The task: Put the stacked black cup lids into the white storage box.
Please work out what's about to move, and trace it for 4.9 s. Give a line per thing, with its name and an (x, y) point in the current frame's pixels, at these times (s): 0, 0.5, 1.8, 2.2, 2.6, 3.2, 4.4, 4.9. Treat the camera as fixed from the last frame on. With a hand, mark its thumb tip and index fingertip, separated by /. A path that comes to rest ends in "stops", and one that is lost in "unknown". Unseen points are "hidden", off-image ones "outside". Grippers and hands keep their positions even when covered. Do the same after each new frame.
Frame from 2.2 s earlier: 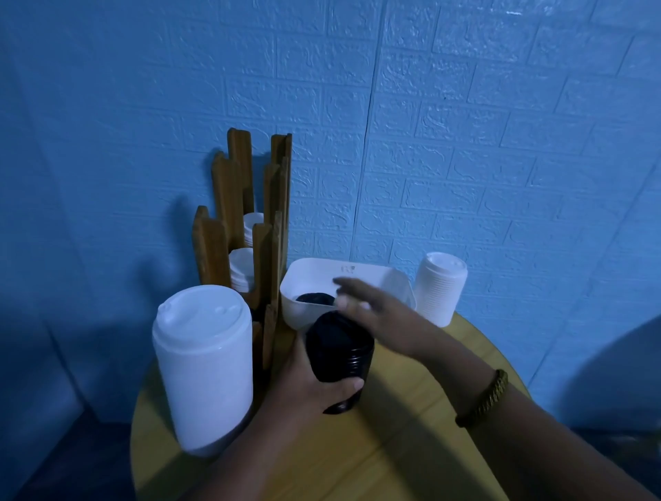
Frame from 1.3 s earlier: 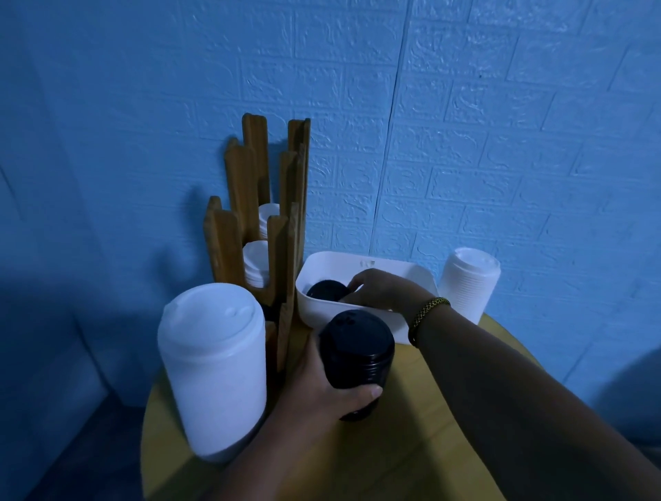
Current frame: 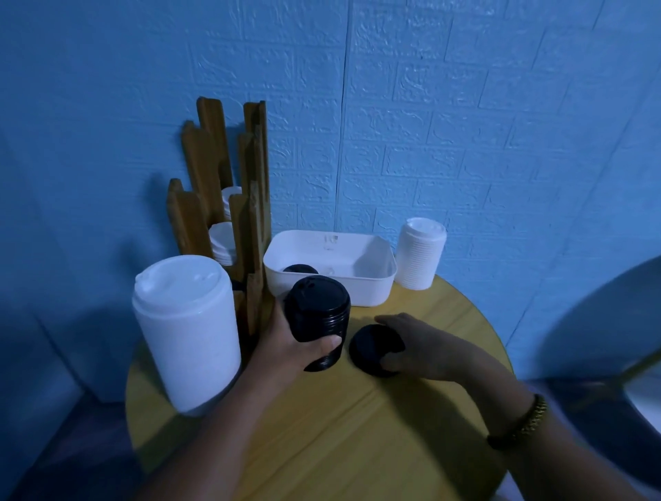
stack of black cup lids: (317, 320) (318, 319) (318, 332) (315, 316) (316, 316) (314, 322) (321, 334) (323, 337)
single black cup lid: (376, 349) (379, 346) (312, 296) hidden hidden hidden hidden hidden
single black cup lid: (299, 270) (299, 270) (299, 270) (299, 270) (319, 251) (379, 342) (314, 303) (312, 307)
left hand: (338, 342)/(304, 288) (341, 342)/(305, 289) (347, 343)/(322, 299) (342, 334)/(295, 278) (339, 336)/(297, 280) (340, 340)/(301, 284) (348, 350)/(315, 288) (356, 352)/(317, 291)
right hand: (376, 359)/(376, 316) (365, 359)/(384, 304) (289, 298)/(301, 276) (309, 277)/(301, 256) (316, 265)/(318, 236) (366, 356)/(384, 296) (309, 331)/(298, 283) (304, 320)/(298, 281)

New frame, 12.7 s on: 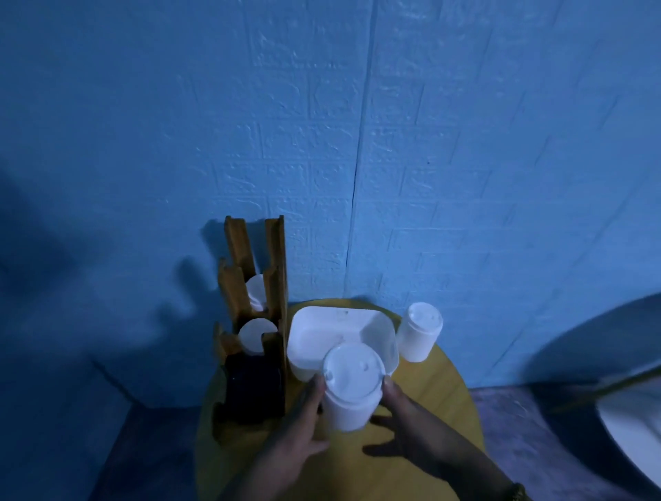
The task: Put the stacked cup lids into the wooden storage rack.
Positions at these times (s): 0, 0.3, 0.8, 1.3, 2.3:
tall stack of white cup lids: hidden (335, 304) (242, 281) (244, 293) (254, 308)

